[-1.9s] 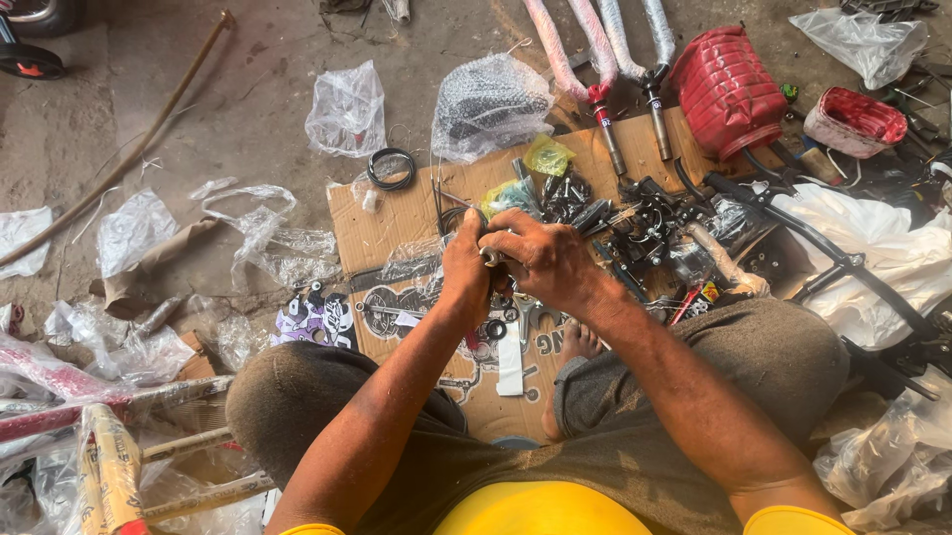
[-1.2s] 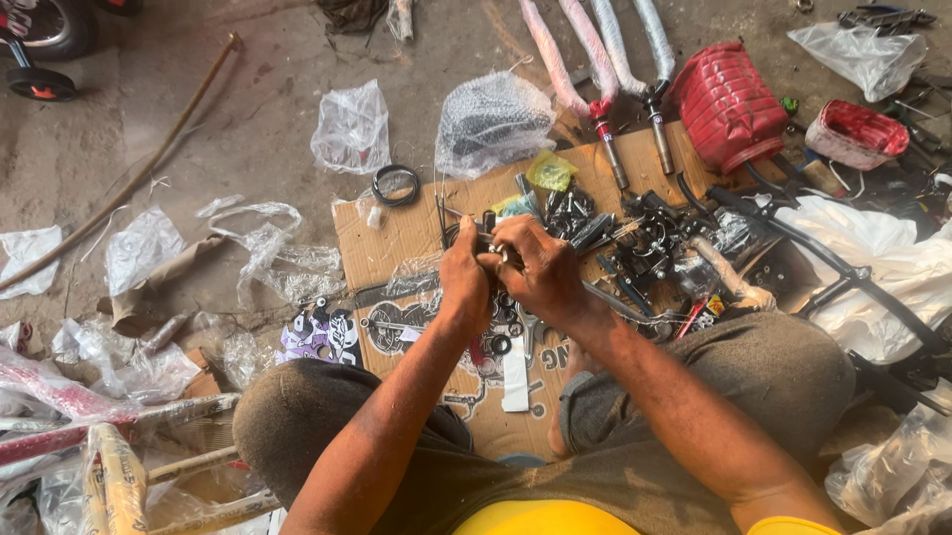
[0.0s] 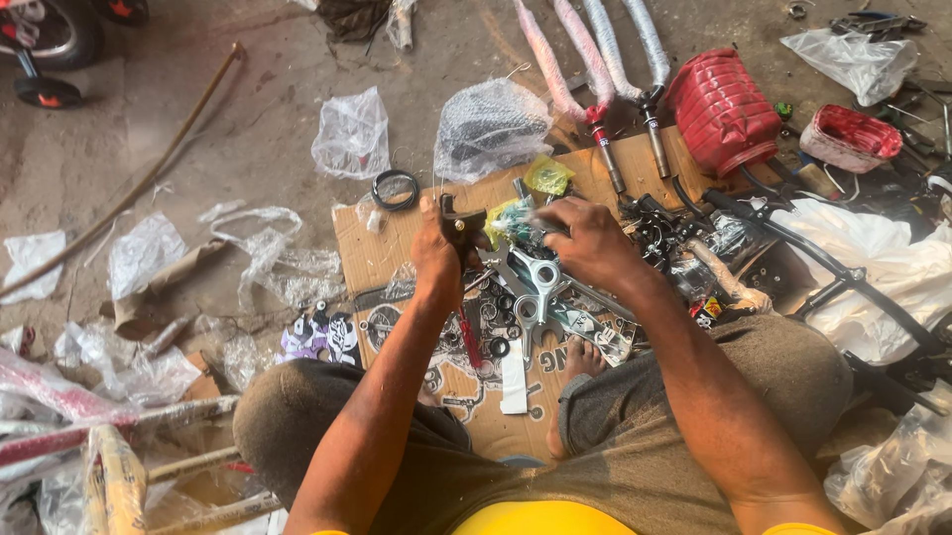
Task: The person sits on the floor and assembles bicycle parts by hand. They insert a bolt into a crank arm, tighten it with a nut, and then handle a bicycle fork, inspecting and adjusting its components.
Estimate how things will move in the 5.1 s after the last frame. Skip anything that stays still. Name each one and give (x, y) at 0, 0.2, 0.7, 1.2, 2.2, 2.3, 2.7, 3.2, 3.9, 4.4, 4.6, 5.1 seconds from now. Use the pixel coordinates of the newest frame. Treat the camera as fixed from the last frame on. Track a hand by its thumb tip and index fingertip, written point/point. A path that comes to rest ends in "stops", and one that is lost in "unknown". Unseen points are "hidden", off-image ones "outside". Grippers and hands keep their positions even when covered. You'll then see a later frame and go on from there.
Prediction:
black brake caliper: (461, 230) (467, 234) (474, 245) (469, 253) (484, 243) (488, 244) (490, 254) (486, 251) (482, 244) (470, 245) stops
small metal wrench: (546, 224) (506, 230) (494, 234) (481, 261) (509, 238) (513, 242) (510, 257) (498, 255) (495, 248) (488, 239) (495, 245) (481, 256)
left hand: (422, 202)/(475, 220) (429, 204)/(480, 224) (453, 209)/(493, 245) (445, 219)/(475, 244) (459, 207)/(492, 244) (475, 214)/(499, 254) (473, 227)/(496, 264) (465, 219)/(483, 259) (464, 219)/(484, 238) (444, 211)/(477, 235) (462, 216)/(485, 256) (452, 227)/(477, 246)
right hand: (541, 236)/(533, 216) (523, 243)/(518, 229) (507, 238)/(508, 229) (487, 262)/(489, 277) (523, 235)/(527, 229) (524, 237)/(530, 233) (516, 254)/(530, 251) (506, 251)/(520, 253) (504, 243)/(514, 241) (509, 236)/(513, 233) (507, 242)/(517, 239) (486, 250)/(499, 246)

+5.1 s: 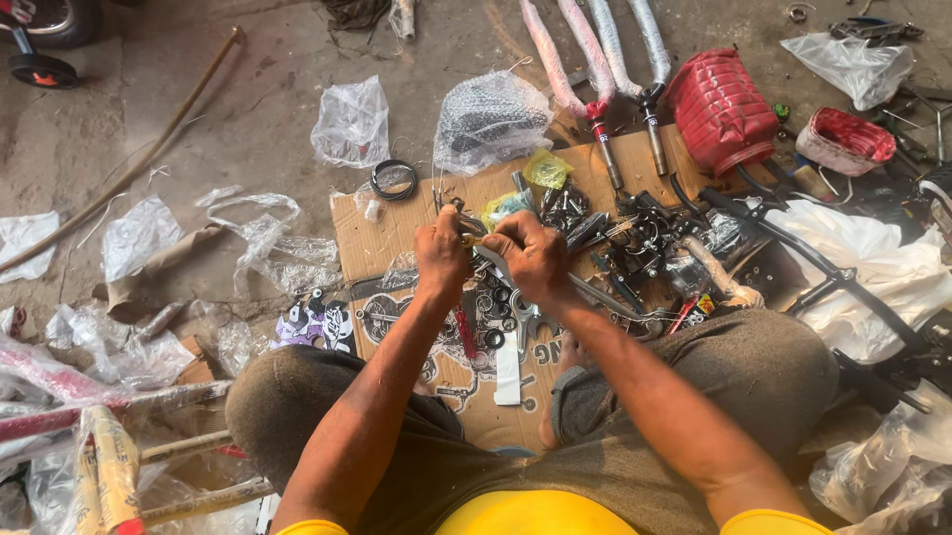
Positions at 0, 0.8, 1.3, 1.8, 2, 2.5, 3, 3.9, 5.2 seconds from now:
black brake caliper: (467, 230) (465, 219) (475, 223) (480, 231) (486, 234) (491, 231) (501, 235) (494, 259) (494, 254)
small metal wrench: (479, 241) (510, 199) (516, 220) (519, 225) (516, 222) (526, 190) (526, 186) (508, 213) (513, 215)
left hand: (451, 212)/(475, 232) (441, 223)/(446, 217) (463, 242)/(466, 244) (474, 249)/(495, 223) (450, 242)/(468, 233) (473, 255)/(485, 218) (491, 251)/(502, 222) (513, 267)/(516, 263) (511, 263)/(513, 261)
right hand: (484, 235)/(497, 231) (521, 215)/(518, 216) (521, 228)/(515, 209) (518, 234)/(501, 221) (514, 231)/(502, 201) (512, 207)/(514, 223) (522, 205)/(519, 219) (497, 221)/(510, 238) (508, 226)/(509, 234)

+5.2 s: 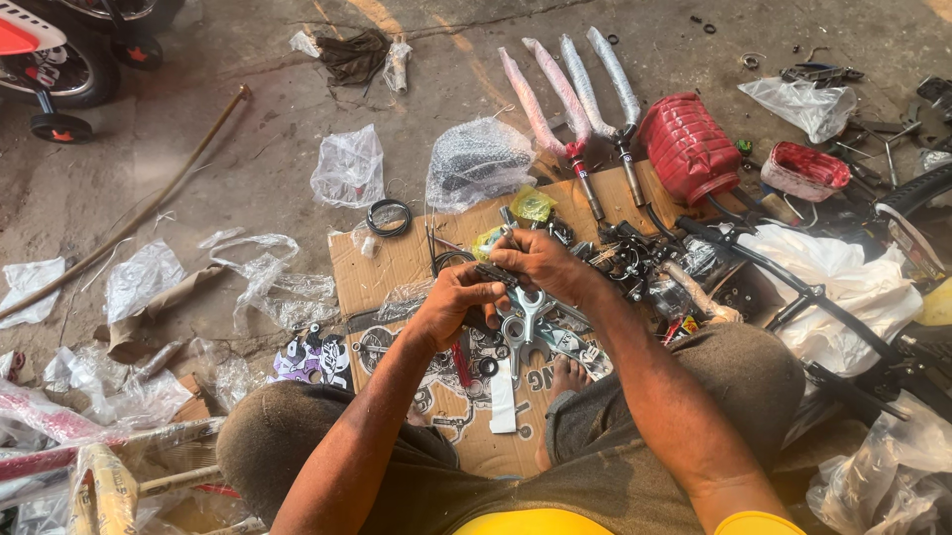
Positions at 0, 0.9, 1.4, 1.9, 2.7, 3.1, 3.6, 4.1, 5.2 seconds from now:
black brake caliper: (483, 278) (477, 276) (470, 261) (473, 274) (476, 283) (493, 293) (479, 270) (495, 308) (486, 265)
small metal wrench: (500, 242) (493, 238) (491, 250) (488, 265) (485, 275) (505, 280) (486, 258) (507, 282) hidden
left hand: (500, 285)/(501, 283) (496, 274)/(496, 280) (489, 266)/(485, 272) (494, 279)/(486, 287) (496, 295)/(488, 294) (503, 307)/(492, 304) (500, 280)/(488, 280) (501, 319)/(490, 317) (459, 231)/(471, 254)
right hand: (495, 252)/(497, 260) (485, 244)/(493, 259) (495, 255)/(479, 241) (499, 265)/(480, 252) (510, 279)/(490, 281) (512, 305)/(518, 294) (501, 264)/(486, 249) (503, 317)/(510, 313) (507, 277)/(505, 238)

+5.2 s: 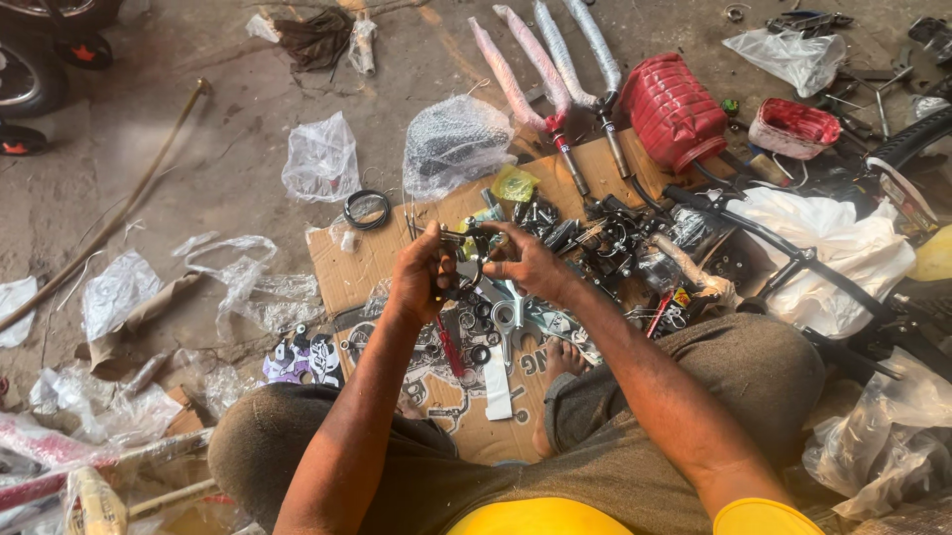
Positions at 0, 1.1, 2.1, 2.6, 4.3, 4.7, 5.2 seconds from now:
black brake caliper: (463, 260) (511, 285) (605, 250) (599, 241) stops
left hand: (431, 227)/(447, 250) (494, 258)/(494, 265) (456, 228)/(464, 240) (416, 219)/(425, 230) (486, 214)/(486, 223) (512, 202)/(510, 213) (589, 137)/(565, 147)
right hand: (487, 270)/(482, 229) (534, 263)/(546, 266) (563, 269)/(555, 260) (534, 281)/(534, 273) (710, 117)/(717, 113) (663, 152)/(668, 133) (644, 148)/(657, 144)

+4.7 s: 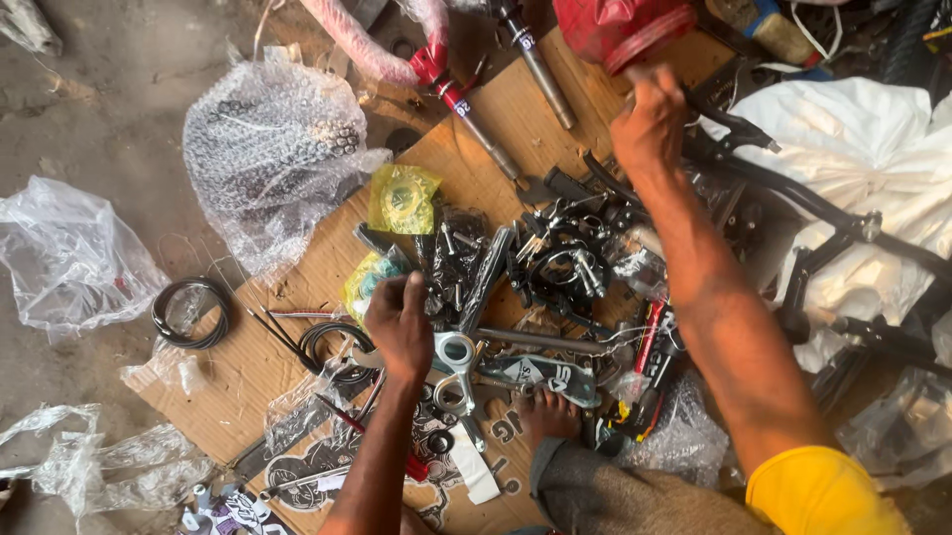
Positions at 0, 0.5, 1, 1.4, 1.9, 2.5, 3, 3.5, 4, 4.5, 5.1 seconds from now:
red bicycle fork in pink wrap: (430, 64) (430, 61) (414, 29) outside outside (399, 0) (413, 28) (428, 62) stops
red plastic jug: (622, 22) (623, 10) stops
left hand: (415, 275)/(418, 286) (508, 121)/(471, 140) (508, 92)/(501, 104) (491, 45)/(485, 68) (498, 57)/(487, 83) (476, 57)/(484, 99) (499, 75)/(500, 107) (505, 129)/(511, 144) (505, 129)/(506, 142) (502, 136)/(491, 143) (574, 54)/(539, 80)
right hand: (633, 93)/(637, 54) (600, 92)/(618, 71) (621, 127)/(605, 90) (558, 150)/(527, 120) (530, 191)/(517, 144) (550, 128)/(514, 136) (621, 129)/(622, 75) (591, 88)/(603, 46) (595, 100)/(604, 54) (600, 135)/(570, 87) (588, 148)/(571, 94)

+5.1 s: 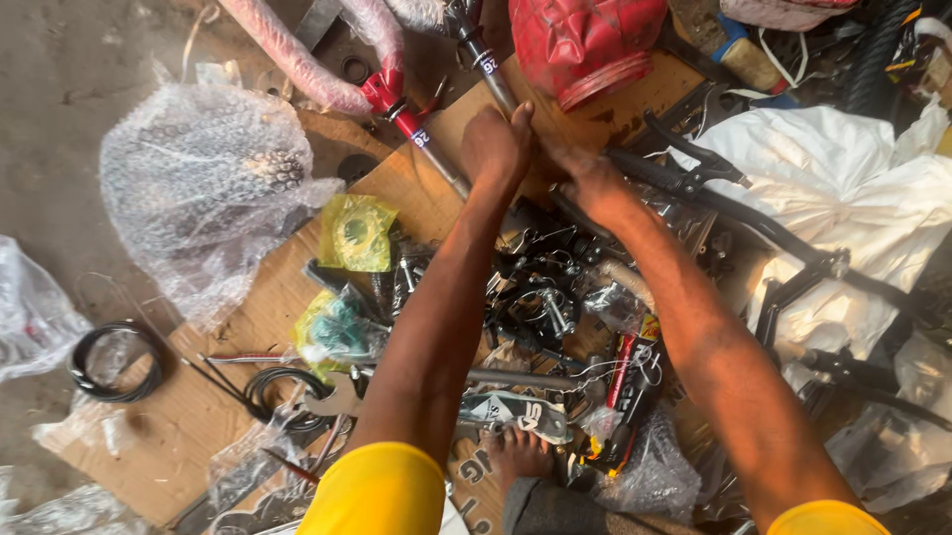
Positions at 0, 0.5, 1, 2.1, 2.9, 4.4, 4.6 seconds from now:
black bicycle fork in pale wrap: (463, 24) outside outside outside outside outside outside
left hand: (539, 85)/(502, 110) (527, 61)/(520, 74) (516, 51)/(511, 69) (515, 56)/(510, 72) (536, 51)/(528, 72) outside outside
right hand: (556, 181)/(537, 125) (573, 183)/(551, 151) (563, 176)/(534, 130) (581, 166)/(560, 126) (564, 188)/(555, 138) outside outside

